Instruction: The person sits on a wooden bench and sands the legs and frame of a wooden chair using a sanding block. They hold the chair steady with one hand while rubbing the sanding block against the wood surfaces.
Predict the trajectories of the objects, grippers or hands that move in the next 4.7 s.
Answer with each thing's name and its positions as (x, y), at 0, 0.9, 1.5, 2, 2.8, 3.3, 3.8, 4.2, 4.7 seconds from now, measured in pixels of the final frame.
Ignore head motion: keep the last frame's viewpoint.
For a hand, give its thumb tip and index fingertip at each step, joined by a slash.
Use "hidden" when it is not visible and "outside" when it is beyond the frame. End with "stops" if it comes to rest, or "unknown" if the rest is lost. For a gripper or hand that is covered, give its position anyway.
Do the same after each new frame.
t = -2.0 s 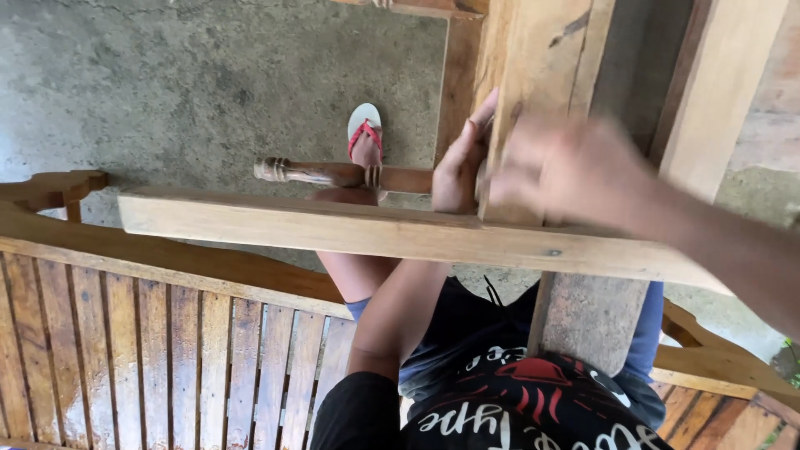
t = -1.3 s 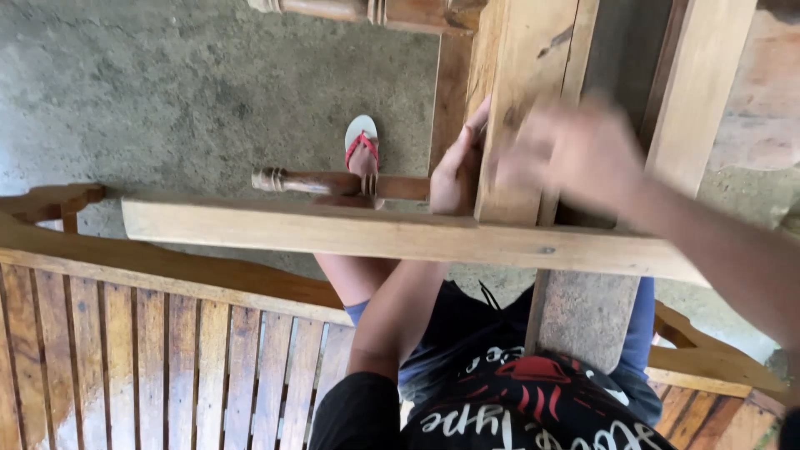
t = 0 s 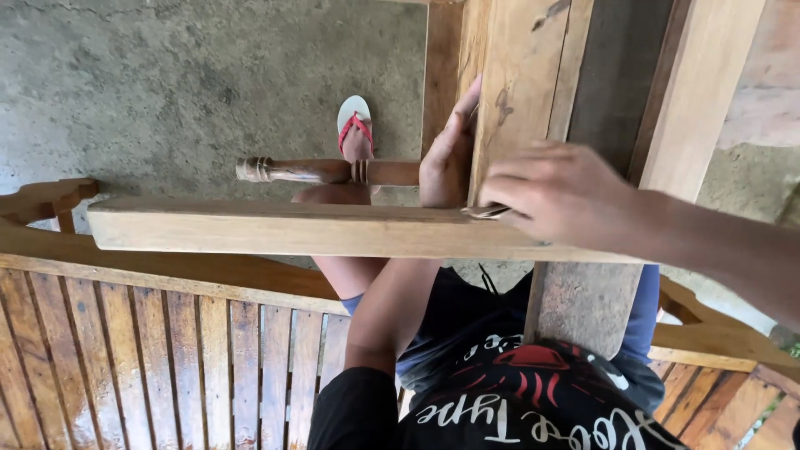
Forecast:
folded reddish sandpaper: (488, 211) (519, 213) (522, 121) (513, 129) (506, 146) (556, 5) (553, 129) (577, 17) (498, 59)
right hand: (500, 204)/(487, 202) (527, 211)/(533, 206) (508, 141)/(545, 131) (495, 143)/(534, 135) (485, 170)/(513, 154) (530, 16)/outside (515, 122)/(540, 121) (537, 45)/(571, 40) (476, 50)/(507, 47)

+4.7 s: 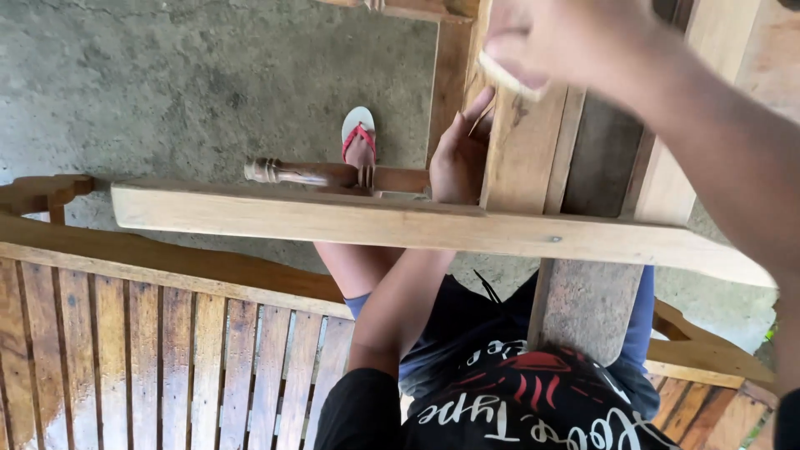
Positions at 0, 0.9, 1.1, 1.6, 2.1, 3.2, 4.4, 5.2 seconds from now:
folded reddish sandpaper: (512, 65) (615, 18) (628, 31) (603, 100) (551, 187) (618, 77) (635, 81) (622, 259)
left hand: (461, 118)/(488, 94) (464, 117)/(489, 95) (465, 118)/(490, 96) (467, 119)/(492, 96) (471, 122)/(492, 98) (485, 113)/(498, 97) (446, 161)/(446, 146) (574, 257)/(583, 246)
right hand: (493, 55)/(521, 54) outside (614, 29)/(586, 31) (564, 123)/(575, 116) (520, 186)/(544, 185) (602, 76)/(631, 54) (627, 79)/(643, 67) (646, 304)/(603, 213)

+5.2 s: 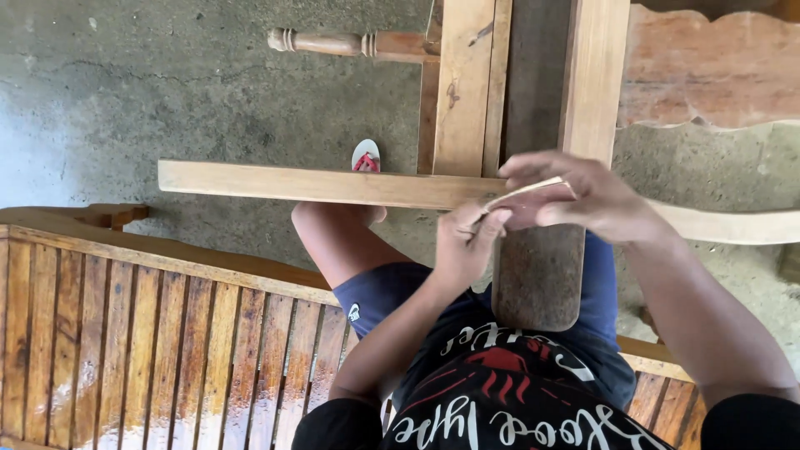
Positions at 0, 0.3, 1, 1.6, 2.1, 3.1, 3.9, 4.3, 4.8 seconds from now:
folded reddish sandpaper: (531, 202) (517, 156) (506, 155) (514, 120) (516, 123) (507, 148) (507, 129) (506, 161) (512, 158)
left hand: (503, 212)/(511, 205) (495, 196)/(495, 175) (439, 141)/(448, 141) (442, 147)/(452, 147) (446, 146)/(450, 149) (445, 147)/(450, 150) (465, 158)/(469, 138) (466, 161)/(468, 137) (468, 156)/(468, 130)
right hand: (535, 221)/(506, 163) (492, 163)/(488, 165) (491, 171)/(508, 159) (487, 175)/(513, 163) (493, 135)/(519, 126) (485, 147)/(512, 147) (486, 153)/(515, 141) (490, 187)/(513, 176) (494, 180)/(521, 167)

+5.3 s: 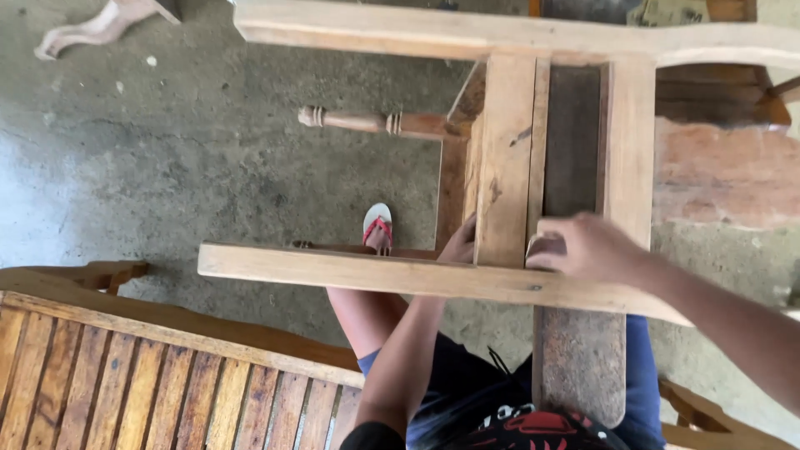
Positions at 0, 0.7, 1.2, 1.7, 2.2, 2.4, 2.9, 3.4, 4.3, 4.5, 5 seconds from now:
folded reddish sandpaper: (545, 246) (540, 237) (542, 236) (541, 230) (542, 235) (550, 192) (549, 203) (554, 193) (537, 242) (543, 243) (542, 225)
left hand: (500, 249)/(501, 215) (507, 243)/(499, 204) (500, 244)/(493, 202) (498, 239)/(491, 201) (501, 234)/(497, 193) (501, 234)/(501, 197) (501, 231)/(500, 195) (497, 225)/(496, 192) (479, 206)/(483, 192) (504, 237)/(497, 197) (506, 235)/(494, 195)
right hand: (528, 274)/(557, 263) (521, 265)/(549, 249) (518, 261)/(546, 248) (517, 256)/(548, 243) (522, 260)/(546, 248) (527, 213)/(554, 205) (527, 219)/(555, 211) (532, 210)/(552, 202) (520, 260)/(541, 241) (525, 268)/(551, 259) (520, 249)/(545, 234)

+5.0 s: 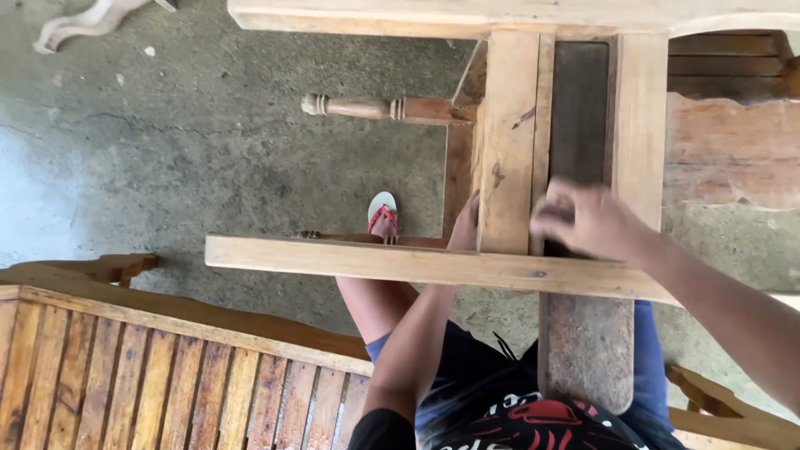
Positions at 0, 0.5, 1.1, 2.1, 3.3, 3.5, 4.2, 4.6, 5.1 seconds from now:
folded reddish sandpaper: (551, 212) (556, 211) (550, 234) (551, 220) (547, 178) (546, 189) (535, 220) (554, 177) (549, 179)
left hand: (514, 224)/(502, 183) (512, 225)/(509, 195) (516, 220)/(505, 181) (513, 223)/(503, 183) (441, 305)/(443, 299) (458, 372)/(464, 359) (456, 366)/(459, 350) (414, 247)/(403, 230) (431, 194)/(442, 196)
right hand: (528, 237)/(554, 222) (532, 235)/(557, 220) (539, 255)/(556, 249) (528, 248)/(556, 230) (533, 199)/(555, 179) (533, 208)/(544, 194) (535, 230)/(538, 214) (536, 203)/(554, 190) (528, 205)/(546, 187)

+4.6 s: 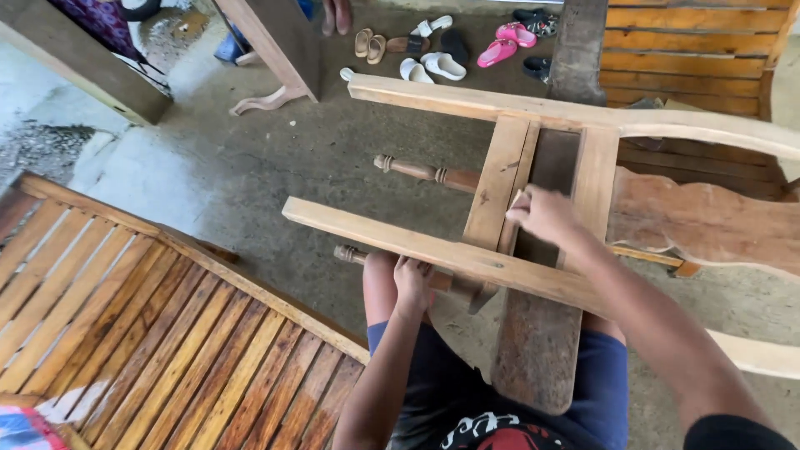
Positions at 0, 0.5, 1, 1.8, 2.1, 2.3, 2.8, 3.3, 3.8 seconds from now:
folded reddish sandpaper: (520, 202) (517, 203) (520, 227) (512, 224) (521, 206) (520, 205) (515, 237) (528, 199) (516, 229)
left hand: (422, 254)/(417, 242) (444, 222)/(453, 226) (473, 220)/(467, 229) (454, 215)/(446, 230) (456, 217)/(450, 229) (456, 218)/(449, 231) (464, 222)/(467, 225) stops
right hand: (506, 218)/(521, 214) (500, 219)/(516, 211) (506, 242)/(511, 240) (499, 236)/(506, 236) (506, 218)/(516, 213) (505, 218)/(513, 213) (501, 253)/(508, 244) (513, 209)/(530, 202) (499, 248)/(514, 242)

